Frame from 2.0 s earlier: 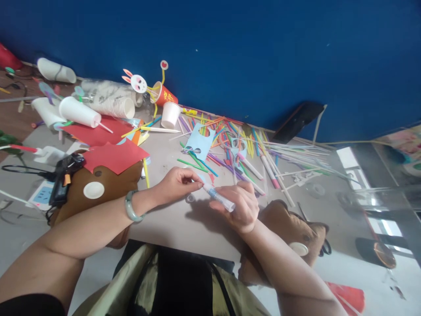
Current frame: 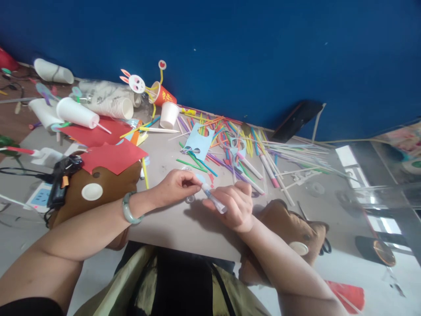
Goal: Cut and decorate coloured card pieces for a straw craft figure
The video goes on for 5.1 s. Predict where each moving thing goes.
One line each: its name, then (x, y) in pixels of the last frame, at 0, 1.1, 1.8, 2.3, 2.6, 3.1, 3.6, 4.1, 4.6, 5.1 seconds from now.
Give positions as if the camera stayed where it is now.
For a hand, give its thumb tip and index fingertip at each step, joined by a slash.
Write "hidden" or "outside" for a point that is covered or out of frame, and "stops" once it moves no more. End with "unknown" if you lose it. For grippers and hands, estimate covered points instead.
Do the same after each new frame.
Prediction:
white and blue glue tube: (214, 200) (223, 187) (219, 185) (216, 189) (214, 192) (214, 190) (222, 187) (217, 193) (217, 193) (220, 197)
left hand: (201, 187)/(202, 190) (198, 184)/(201, 185) (200, 187)/(199, 188) (196, 182)/(196, 186) (195, 182)/(196, 186) (193, 183)/(194, 187) (197, 183)/(194, 188) (197, 185)/(197, 188) (201, 188)/(198, 191) (200, 187)/(198, 190)
right hand: (206, 200)/(211, 195) (221, 186)/(221, 183) (214, 185)/(217, 181) (209, 189)/(211, 183) (207, 191)/(211, 187) (206, 191)/(209, 184) (213, 185)/(217, 182) (209, 191)/(212, 190) (210, 192)/(214, 191) (210, 193)/(215, 192)

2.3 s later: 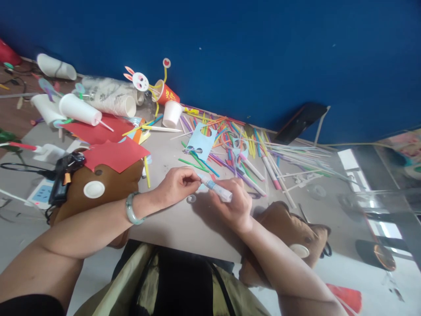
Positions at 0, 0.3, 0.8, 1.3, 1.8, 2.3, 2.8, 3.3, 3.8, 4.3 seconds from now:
white and blue glue tube: (218, 190) (217, 193) (217, 191) (225, 187) (220, 194) (220, 194) (223, 197) (230, 199) (226, 196) (227, 197)
right hand: (212, 189)/(214, 184) (210, 192)/(213, 188) (209, 191)/(212, 185) (216, 185)/(221, 183) (212, 192)/(215, 190) (213, 192)/(217, 191) (213, 194)/(218, 192) stops

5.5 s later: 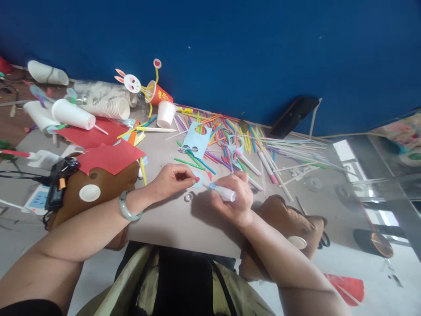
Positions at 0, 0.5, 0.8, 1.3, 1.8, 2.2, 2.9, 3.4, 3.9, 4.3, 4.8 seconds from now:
white and blue glue tube: (222, 190) (220, 179) (218, 168) (185, 147) (155, 137) (157, 142) stops
small red card dot: (197, 179) (195, 172) (194, 168) (200, 194) (199, 195) (198, 177) hidden hidden (194, 176) stops
left hand: (196, 181)/(195, 185) (196, 173)/(194, 176) (193, 169)/(192, 173) (195, 196)/(197, 198) (193, 197)/(196, 199) (195, 178)/(196, 180) (192, 181)/(196, 179) (193, 183)/(189, 183) (196, 195)/(193, 187) (197, 199)/(191, 186) (198, 199)/(192, 184)
right hand: (212, 188)/(215, 187) (216, 178)/(218, 176) (216, 170)/(219, 162) (183, 151)/(185, 144) (151, 145)/(156, 135) (171, 143)/(173, 135) (197, 173)/(207, 183) (200, 177)/(207, 181) (199, 177)/(203, 182) (202, 178)/(204, 183) (203, 179)/(203, 183)

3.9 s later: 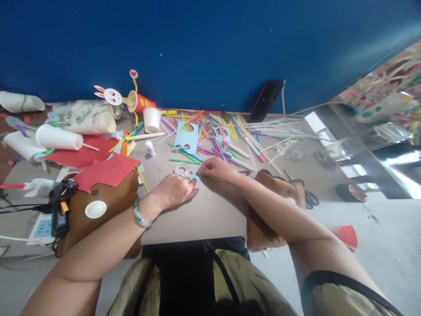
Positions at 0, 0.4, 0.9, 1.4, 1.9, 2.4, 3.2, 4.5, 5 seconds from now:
left hand: (197, 189)/(192, 183) (199, 192)/(191, 183) (200, 193)/(192, 181) (200, 193)/(194, 176) (200, 193)/(195, 174) (201, 193)/(194, 176) (201, 194)/(195, 175) (201, 187)/(191, 180) (188, 167)/(186, 169)
right hand: (196, 173)/(201, 176) (199, 173)/(202, 177) (200, 173)/(201, 177) (200, 172)/(203, 176) (200, 172)/(203, 176) (200, 173)/(201, 175) (206, 176)/(200, 172) (202, 182)/(195, 176) (210, 177)/(204, 170)

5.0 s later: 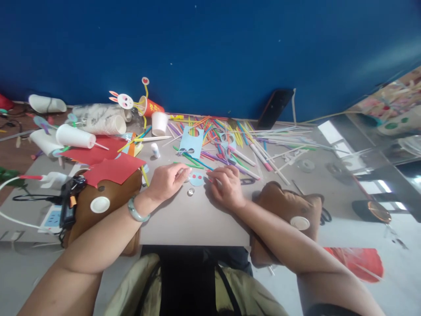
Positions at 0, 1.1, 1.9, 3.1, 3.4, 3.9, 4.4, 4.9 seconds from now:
white tape roll: hidden (183, 174) (182, 172) (175, 168) stops
left hand: (190, 170)/(188, 172) (188, 176)/(190, 167) (183, 175)/(188, 164) (190, 183)/(195, 180) (189, 183)/(197, 179) (186, 181)/(195, 178) (186, 181)/(197, 179) (186, 184)/(200, 179)
right hand: (213, 182)/(206, 175) (207, 185)/(201, 179) (201, 191)/(197, 183) (196, 200)/(200, 191) (196, 199)/(200, 190) (198, 195)/(200, 188) (199, 191)/(202, 189) (248, 167)/(252, 168)

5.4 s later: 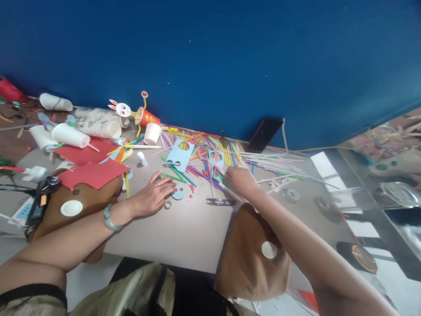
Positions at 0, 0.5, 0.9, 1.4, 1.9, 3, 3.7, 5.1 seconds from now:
white marker with pink cap: (222, 173) (211, 177) (184, 201) (179, 205) (192, 200) (183, 191) (210, 179) (198, 190)
left hand: (164, 195)/(177, 192) (168, 198)/(173, 197) (176, 209)/(173, 198) (176, 209)/(173, 199) (176, 200)/(170, 198) (176, 204)/(177, 196) (176, 219)/(176, 200) (183, 217)/(182, 195)
right hand: (226, 174)/(229, 175) (216, 185)/(214, 186) (190, 207)/(191, 204) (183, 210)/(184, 209) (177, 199)/(184, 204) (174, 202)/(175, 201) (202, 188)/(198, 183) (192, 196)/(187, 183)

